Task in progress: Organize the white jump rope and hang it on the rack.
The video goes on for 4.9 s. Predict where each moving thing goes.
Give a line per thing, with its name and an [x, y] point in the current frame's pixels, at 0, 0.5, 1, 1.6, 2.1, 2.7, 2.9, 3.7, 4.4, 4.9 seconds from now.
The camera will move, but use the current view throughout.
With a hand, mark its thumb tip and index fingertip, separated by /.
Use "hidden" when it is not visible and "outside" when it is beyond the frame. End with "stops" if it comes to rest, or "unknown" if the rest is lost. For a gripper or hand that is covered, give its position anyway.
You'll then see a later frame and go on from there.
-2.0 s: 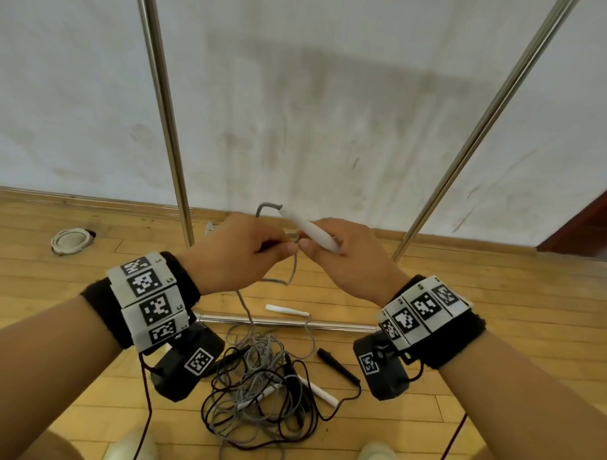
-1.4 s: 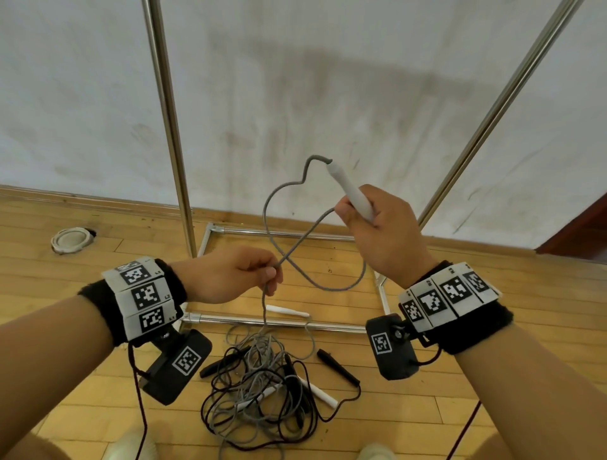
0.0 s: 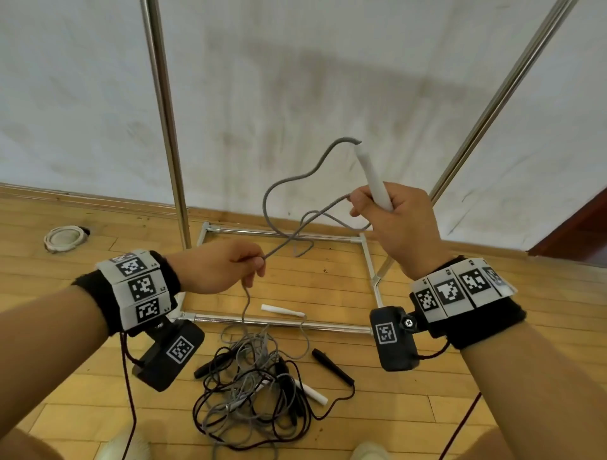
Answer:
gray jump rope with white handles: [374, 180] [319, 221] [359, 181] [322, 218] [349, 172] [310, 208] [320, 190] [321, 186] [298, 210] [304, 214]
left hand: [262, 258]/[263, 276] [291, 228]/[291, 247] [270, 263]/[273, 281] [287, 224]/[286, 243] [261, 242]/[265, 262] [273, 214]/[275, 234] [271, 233]/[269, 252] [278, 209]/[274, 227] [260, 211]/[259, 230] [283, 214]/[286, 231]
right hand: [353, 191]/[351, 204] [306, 235]/[303, 241] [340, 194]/[341, 208] [310, 229]/[308, 233] [332, 185]/[332, 198] [295, 222]/[298, 236] [304, 205]/[306, 218] [307, 198]/[305, 211] [314, 229]/[294, 218] [294, 232]/[294, 240]

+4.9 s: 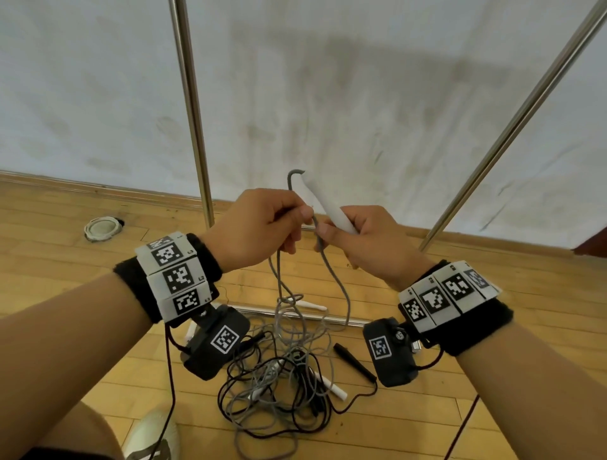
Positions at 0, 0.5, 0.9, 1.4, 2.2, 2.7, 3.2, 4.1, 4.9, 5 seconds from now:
gray jump rope with white handles: [329, 206] [375, 179] [355, 204] [362, 180] [337, 205] [376, 178] [338, 206] [371, 184] [386, 170] [363, 183]
left hand: [307, 206]/[309, 223] [288, 248]/[288, 258] [305, 232]/[305, 249] [298, 252]/[291, 264] [317, 216]/[312, 238] [290, 234]/[289, 248] [300, 218]/[302, 230] [283, 212]/[284, 225] [277, 225]/[277, 240] [284, 220]/[286, 237]
right hand: [317, 224]/[317, 233] [359, 194]/[359, 204] [349, 222]/[341, 208] [345, 200]/[343, 208] [327, 219]/[336, 230] [371, 200]/[364, 190] [327, 219]/[328, 216] [365, 211]/[359, 193] [373, 187]/[369, 179] [353, 204]/[349, 187]

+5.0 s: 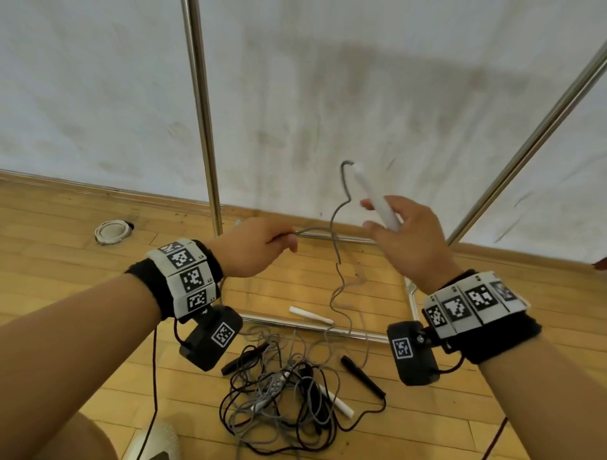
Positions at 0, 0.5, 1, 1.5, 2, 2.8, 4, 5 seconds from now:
gray jump rope with white handles: [377, 197] [384, 177] [343, 219] [369, 187] [380, 191] [399, 153] [420, 174] [303, 257]
left hand: [293, 233]/[295, 251] [292, 256]/[290, 269] [311, 230]/[311, 247] [313, 249]/[312, 261] [311, 233]/[310, 256] [290, 251]/[288, 264] [283, 263]/[286, 255] [308, 223]/[304, 207]
right hand: [365, 219]/[362, 201] [363, 192]/[366, 207] [335, 234]/[333, 230] [350, 199]/[353, 212] [371, 211]/[364, 195] [380, 178]/[376, 173] [403, 186]/[405, 181] [292, 266]/[293, 252]

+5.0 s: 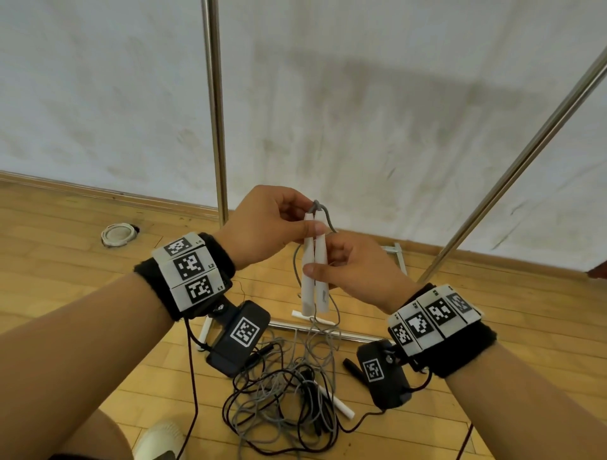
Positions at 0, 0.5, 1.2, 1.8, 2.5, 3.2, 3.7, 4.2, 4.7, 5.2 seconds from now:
gray jump rope with white handles: [315, 258] [315, 261] [348, 217] [331, 200] [326, 188] [333, 187] [358, 261] [332, 289] [319, 225] [336, 220]
left hand: [320, 226]/[316, 212] [319, 218]/[317, 209] [341, 251]/[340, 254] [313, 226]/[315, 233] [314, 210]/[316, 220] [324, 204]/[318, 226] [337, 272]/[334, 283] [327, 298]/[304, 303] [314, 239]/[307, 256] [321, 239]/[317, 255]
right hand: [304, 267]/[305, 254] [303, 271]/[305, 256] [332, 224]/[337, 222] [362, 206]/[357, 221] [336, 235]/[327, 219] [320, 236]/[321, 253] [353, 280]/[364, 288] [318, 260]/[344, 278] [316, 247]/[322, 257] [332, 265]/[320, 275]

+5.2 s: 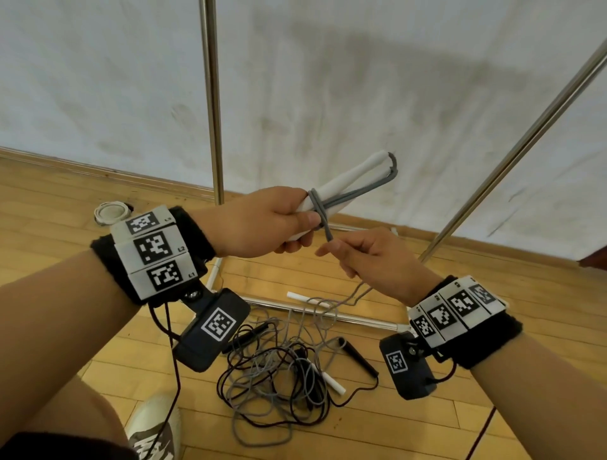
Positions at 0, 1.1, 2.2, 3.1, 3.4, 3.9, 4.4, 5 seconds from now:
gray jump rope with white handles: [334, 194] [311, 241] [349, 293] [338, 207] [344, 229] [341, 291] [321, 236] [336, 229]
left hand: [317, 214]/[313, 229] [302, 252]/[290, 261] [327, 298]/[309, 306] [322, 220]/[311, 236] [325, 239]/[328, 249] [320, 294]/[302, 301] [307, 243]/[293, 253] [317, 237]/[322, 250]
right hand: [329, 241]/[316, 251] [330, 248]/[318, 244] [344, 275]/[354, 276] [341, 230]/[331, 249] [345, 263]/[330, 263] [342, 271]/[369, 274] [347, 241]/[338, 240] [340, 255]/[330, 256]

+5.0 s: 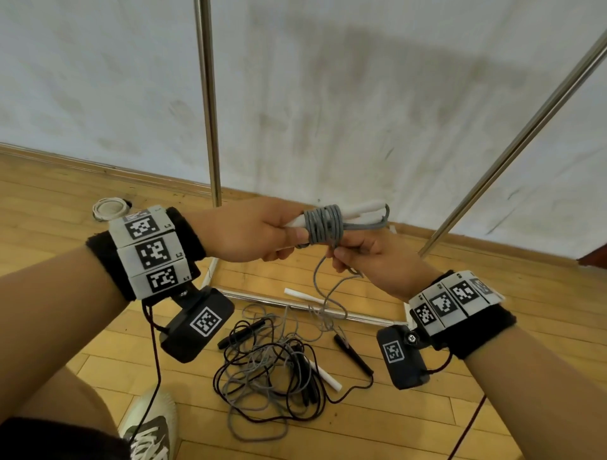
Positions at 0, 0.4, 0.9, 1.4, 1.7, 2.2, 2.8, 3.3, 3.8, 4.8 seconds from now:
gray jump rope with white handles: [329, 223] [328, 273] [318, 252] [324, 214] [331, 217] [328, 278] [305, 208] [314, 194] [317, 255] [323, 218]
left hand: [309, 231]/[314, 244] [305, 277]/[285, 286] [301, 258]/[286, 264] [304, 222]/[294, 235] [308, 229]/[305, 242] [303, 281]/[283, 290] [289, 219]/[277, 228] [290, 203]/[282, 218] [294, 255]/[277, 263] [298, 225]/[301, 236]
right hand: [333, 249]/[322, 251] [339, 269]/[348, 269] [343, 237]/[340, 239] [341, 232]/[342, 243] [345, 246]/[330, 249] [350, 268]/[355, 269] [344, 220]/[330, 207] [339, 230]/[322, 222] [344, 234]/[358, 235] [346, 248]/[339, 243]

